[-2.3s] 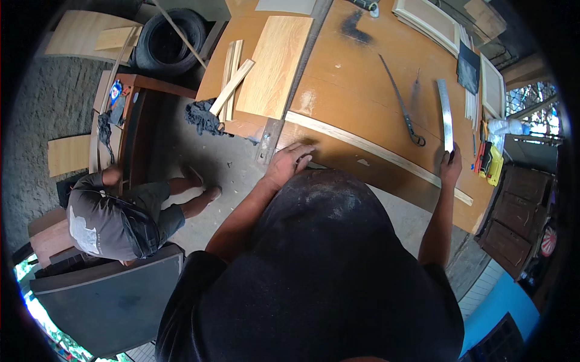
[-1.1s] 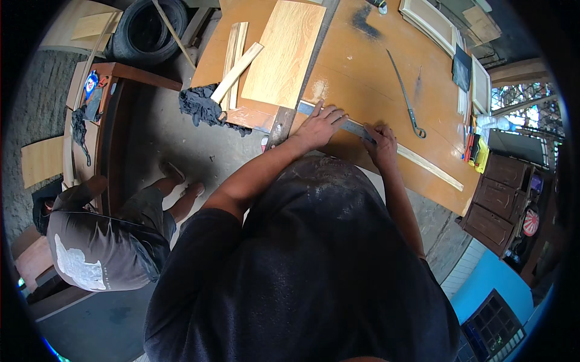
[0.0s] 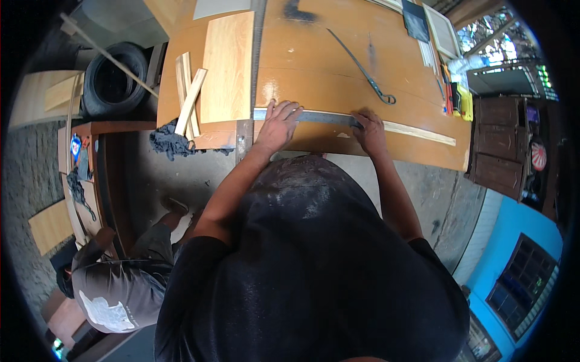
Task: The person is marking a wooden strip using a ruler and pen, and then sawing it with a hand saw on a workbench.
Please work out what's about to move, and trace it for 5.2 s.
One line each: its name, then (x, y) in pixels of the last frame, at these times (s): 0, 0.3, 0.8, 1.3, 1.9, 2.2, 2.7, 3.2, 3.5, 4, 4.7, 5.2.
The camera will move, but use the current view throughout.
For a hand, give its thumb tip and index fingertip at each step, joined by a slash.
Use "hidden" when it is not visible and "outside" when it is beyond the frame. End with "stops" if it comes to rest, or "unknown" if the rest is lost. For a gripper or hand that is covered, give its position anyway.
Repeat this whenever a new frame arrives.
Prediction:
blue pen: (440, 88) (440, 88) (440, 88) (440, 88) (440, 88) (436, 87) (399, 98) (351, 108) (348, 108) (347, 108) (354, 114) (360, 119)
left hand: (295, 124)/(301, 109) (293, 123)/(299, 109) (291, 124)/(297, 110) (293, 125)/(300, 110) (285, 128)/(290, 112) (292, 131)/(294, 112) (295, 131)/(297, 111) stops
right hand: (352, 127)/(353, 112) (352, 127)/(351, 115) (357, 129)/(356, 114) (376, 132)/(372, 114) (424, 105)/(429, 99) (429, 93)/(431, 91) (400, 103)/(400, 96) (338, 107)/(334, 110) (333, 107)/(333, 111) (333, 107)/(333, 112) (342, 113)/(341, 107) (352, 129)/(352, 119)

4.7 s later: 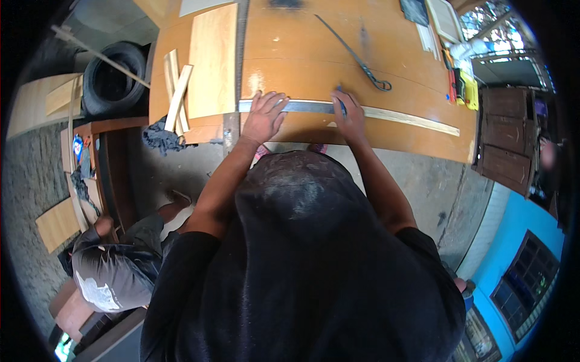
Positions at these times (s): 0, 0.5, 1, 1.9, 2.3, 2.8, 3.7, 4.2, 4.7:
right hand: (333, 101)/(333, 95) (346, 117)/(346, 107) (347, 118)/(345, 106) (341, 121)/(342, 109) (341, 118)/(341, 106) (333, 103)/(332, 95) (330, 102)/(330, 99) (326, 100)/(327, 101) (324, 101)/(324, 101)

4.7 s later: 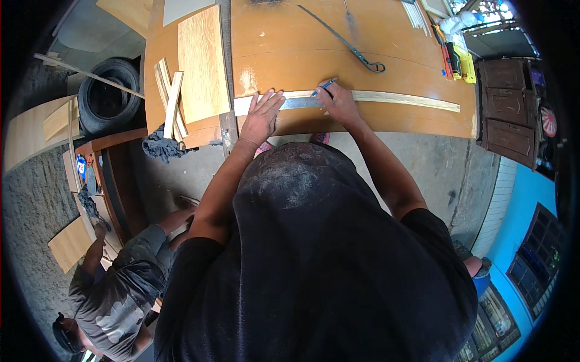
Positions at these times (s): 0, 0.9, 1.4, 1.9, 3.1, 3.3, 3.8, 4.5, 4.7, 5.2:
steel ruler (try square): (291, 103) (307, 106) (306, 86) (297, 86) (302, 86) stops
blue pen: (324, 86) (341, 106) (335, 118) (312, 122) stops
left hand: (275, 112)/(283, 98) (278, 110)/(288, 97) (276, 108)/(280, 96) (301, 105)/(302, 81) stops
right hand: (318, 91)/(318, 90) (336, 122)/(336, 116) (323, 134)/(327, 128) (298, 146)/(305, 132) (299, 152)/(307, 135) stops

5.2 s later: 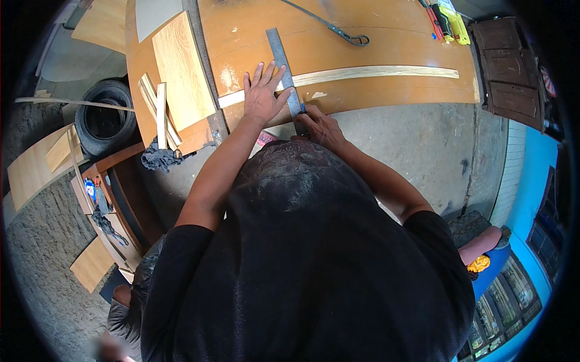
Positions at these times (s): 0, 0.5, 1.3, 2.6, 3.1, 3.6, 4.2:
steel ruler (try square): (285, 73) (286, 77) hidden (283, 69) (278, 72) (270, 71) (290, 35)
blue pen: (303, 109) (314, 90) (306, 84) (311, 96) (357, 59) (431, 32) (431, 32)
right hand: (296, 139)/(300, 120) (311, 94)/(307, 81) (304, 86)/(304, 79) (304, 116)/(304, 108) (342, 77)/(336, 65) (378, 29)/(380, 23) (298, 94)/(292, 79)

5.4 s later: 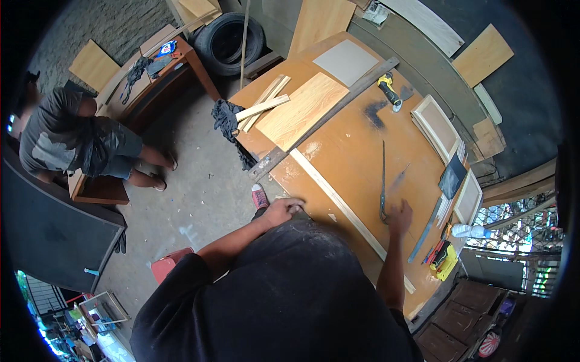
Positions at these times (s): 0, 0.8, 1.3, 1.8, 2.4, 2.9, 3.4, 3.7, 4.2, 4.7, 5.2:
thin hand saw with dark handle: (383, 184) (373, 208) (353, 194) (332, 162) (344, 167) (342, 161) (335, 172) (313, 166) (295, 164) (293, 159) (295, 159)
long pale wooden strip: (356, 221) (356, 221) (362, 224) (344, 192) (340, 188) (335, 178) (334, 177) (333, 176) (334, 178) stops
left hand: (297, 208)/(300, 203) (282, 168)/(278, 155) (275, 140)/(273, 143) (268, 140)/(268, 137) (247, 187)/(254, 194) (244, 194)/(248, 190) (279, 156)/(284, 145) (296, 149)/(305, 138) (301, 151)/(310, 146) stops
right hand: (392, 205)/(404, 200) (368, 214)/(379, 205) (355, 225)/(363, 214) (334, 191)/(342, 182) (342, 201)/(350, 189) (341, 192)/(347, 181) (325, 207)/(335, 197) (301, 204)/(312, 196) (276, 195)/(290, 192) (268, 191)/(287, 183) (267, 191)/(287, 183)

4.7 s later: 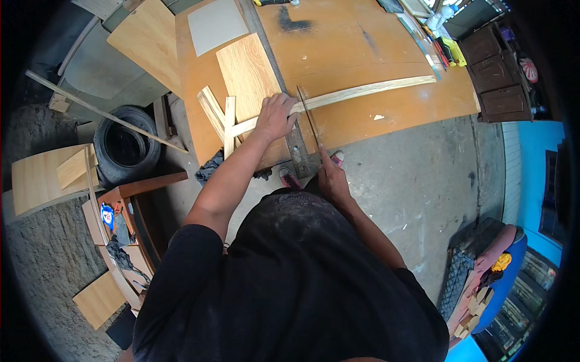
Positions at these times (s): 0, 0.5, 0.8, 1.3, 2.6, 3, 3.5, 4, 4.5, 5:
thin hand saw with dark handle: (312, 125) (309, 123) (307, 124) (309, 125) (311, 130) (311, 129) (311, 128) (310, 126) (303, 109) (312, 129)
right hand: (321, 167)/(323, 144) (320, 167)/(321, 144) (318, 168)/(319, 145) (318, 168)/(320, 146) (321, 172)/(321, 150) (322, 171)/(321, 149) (321, 168)/(320, 147) (320, 165)/(319, 145) (312, 148)/(312, 125) (324, 171)/(322, 148)

